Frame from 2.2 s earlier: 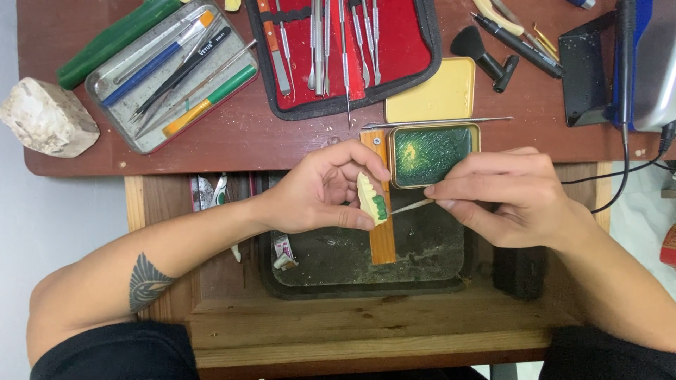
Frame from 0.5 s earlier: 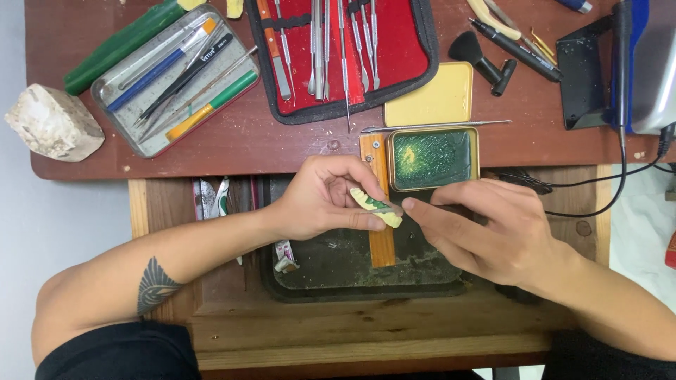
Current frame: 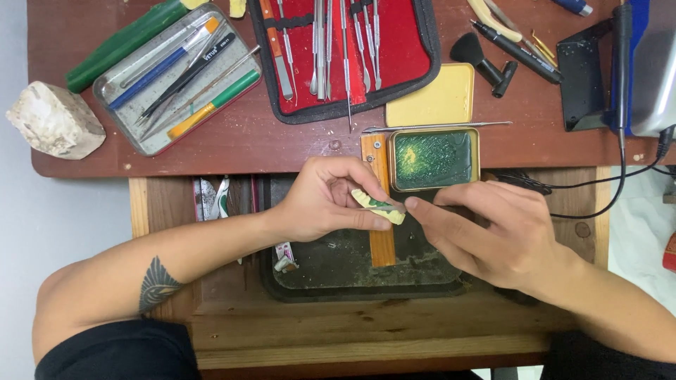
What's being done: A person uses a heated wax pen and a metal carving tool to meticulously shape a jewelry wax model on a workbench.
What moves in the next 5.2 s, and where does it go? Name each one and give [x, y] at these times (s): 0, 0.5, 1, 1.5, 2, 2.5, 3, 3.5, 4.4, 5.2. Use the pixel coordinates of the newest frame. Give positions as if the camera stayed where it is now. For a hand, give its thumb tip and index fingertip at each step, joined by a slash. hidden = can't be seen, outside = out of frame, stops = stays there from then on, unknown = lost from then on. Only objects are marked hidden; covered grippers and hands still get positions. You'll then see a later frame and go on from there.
small metal needle file: [416, 208] [416, 207] [413, 205] [412, 207] [438, 205] [440, 209] stops
left hand: [382, 229]/[380, 199] [383, 229]/[384, 200] [381, 228]/[382, 196] [381, 228]/[387, 199] [377, 230]/[390, 193] [380, 235]/[396, 196] [382, 239]/[398, 196] [382, 241]/[400, 197] [380, 243]/[397, 205] [381, 245]/[395, 208]
right hand: [427, 213]/[414, 203] [427, 213]/[417, 204] [423, 209]/[411, 202] [422, 208]/[408, 205] [445, 202]/[432, 199] [447, 208]/[434, 205] [447, 214]/[433, 208] [446, 207]/[432, 206] [447, 207]/[431, 211] [452, 205]/[434, 210]

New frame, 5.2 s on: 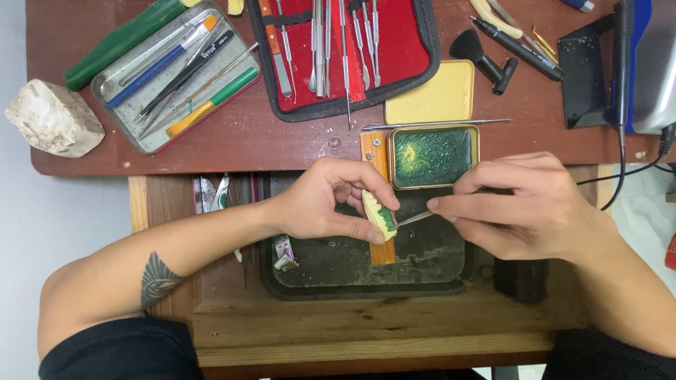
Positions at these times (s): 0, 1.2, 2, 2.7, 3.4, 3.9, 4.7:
yellow dental cast with green wax: [379, 215] [379, 213] [379, 214] [378, 216] [379, 217] [378, 218] [380, 231]
small metal needle file: [439, 210] [442, 201] [436, 207] [426, 211] [426, 211] [425, 211] [420, 218]
left hand: [381, 243]/[394, 206] [379, 235]/[388, 201] [380, 237]/[389, 205] [377, 240]/[388, 209] [377, 240]/[389, 208] [377, 241]/[387, 211] [373, 249]/[379, 223]
right hand: [451, 203]/[434, 207] [445, 203]/[434, 199] [444, 203]/[426, 205] [430, 211]/[417, 209] [434, 209]/[418, 208] [429, 213]/[414, 212] [421, 215]/[408, 214]

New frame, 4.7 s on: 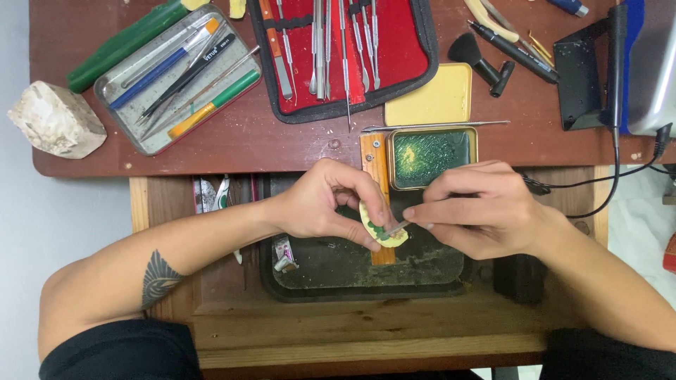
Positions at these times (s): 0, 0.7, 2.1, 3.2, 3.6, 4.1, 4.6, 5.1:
yellow dental cast with green wax: [380, 230] [385, 213] [387, 199] [383, 195] stops
small metal needle file: [420, 216] [444, 193] [450, 187] [449, 186] [442, 190] [440, 192] [445, 192] [447, 194]
left hand: [374, 247]/[379, 222] [381, 237]/[369, 202] [378, 195]/[393, 171] [376, 191]/[392, 170] [379, 191]/[398, 164] stops
right hand: [421, 214]/[408, 213] [455, 195]/[436, 191] [454, 189]/[440, 180] [451, 183]/[440, 180] [441, 193]/[429, 186] [441, 195]/[429, 191] [445, 200]/[430, 191] [448, 198]/[436, 190]

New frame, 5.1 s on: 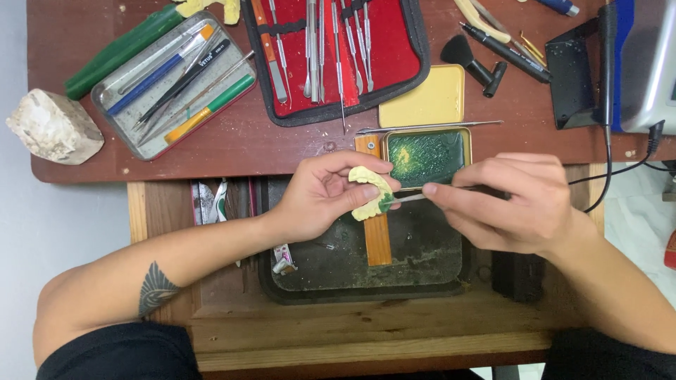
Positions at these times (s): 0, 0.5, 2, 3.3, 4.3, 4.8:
yellow dental cast with green wax: [375, 194] [374, 194] [376, 209] [383, 220] [370, 223] [368, 230]
small metal needle file: [440, 194] [428, 194] [491, 83] [428, 116] stops
double-ended silver wax carver: [429, 126] [429, 126] [429, 126] [429, 127] [522, 242] [503, 252]
left hand: [376, 193]/[391, 170] [377, 194]/[393, 168] [375, 206]/[397, 181] [376, 222]/[395, 190] [365, 226]/[377, 193] [363, 230]/[375, 199]
right hand: [441, 198]/[429, 191] [428, 197]/[417, 192] [504, 100]/[504, 83] [483, 134]/[474, 122] [437, 227]/[453, 219] [419, 242]/[429, 239]

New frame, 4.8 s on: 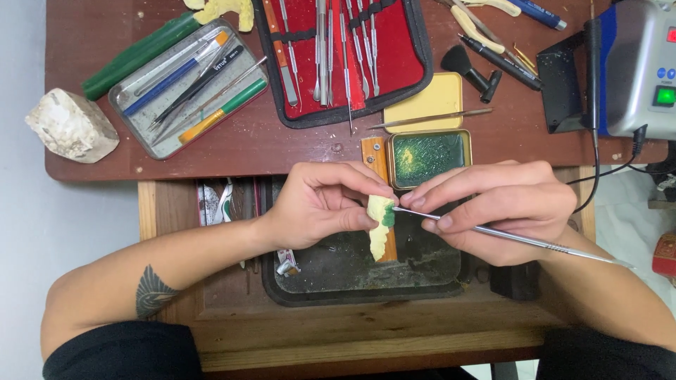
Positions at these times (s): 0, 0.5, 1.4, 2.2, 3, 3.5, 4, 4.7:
yellow dental cast with green wax: [380, 223] [382, 224] [370, 217] [379, 227] [371, 209] [376, 219] [377, 223] [388, 223]
double-ended silver wax carver: [511, 236] [512, 246] [494, 278] [475, 297] [490, 268] [495, 269] [505, 257] [494, 265]
left hand: [375, 224]/[387, 193] [375, 230]/[382, 197] [359, 222]/[366, 225] [373, 232]/[378, 243] [372, 208]/[370, 184] [374, 210]/[380, 181] [378, 218]/[384, 190] [377, 227]/[374, 198]
right hand: [431, 231]/[440, 228] [419, 231]/[439, 228] [422, 256]/[433, 259] [421, 260]/[434, 265] [420, 235]/[426, 246] [428, 239]/[439, 244] [418, 240]/[429, 241] [420, 238]/[430, 247]

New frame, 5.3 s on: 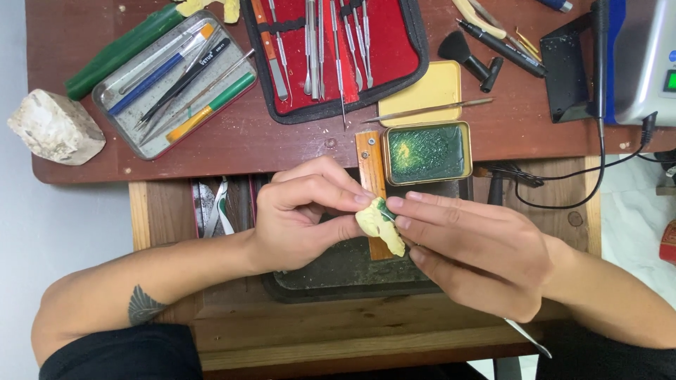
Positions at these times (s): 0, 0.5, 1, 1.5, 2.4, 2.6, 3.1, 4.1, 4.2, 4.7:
yellow dental cast with green wax: [381, 225] [379, 223] [372, 231] [372, 232] [372, 228] [371, 228] [375, 238] [382, 221] stops
double-ended silver wax carver: [469, 286] [454, 279] [497, 270] [507, 261] [532, 234] [532, 245] [521, 266] [383, 53] [358, 59] hidden
left hand: [371, 229]/[363, 203] [369, 232]/[357, 203] [365, 227]/[367, 194] [373, 229]/[381, 197] [372, 220]/[383, 197] [367, 220]/[382, 197] [372, 235]/[381, 209] [380, 216]/[396, 191] [380, 217]/[397, 192] [382, 221]/[398, 198]
right hand: [412, 255]/[423, 251] [411, 253]/[421, 256] [412, 247]/[421, 249] [407, 242]/[434, 243] [427, 234]/[457, 233] [427, 233]/[458, 238] [422, 239]/[448, 246] [382, 18]/[388, 14] [366, 12]/[363, 11] [328, 47]/[337, 48]

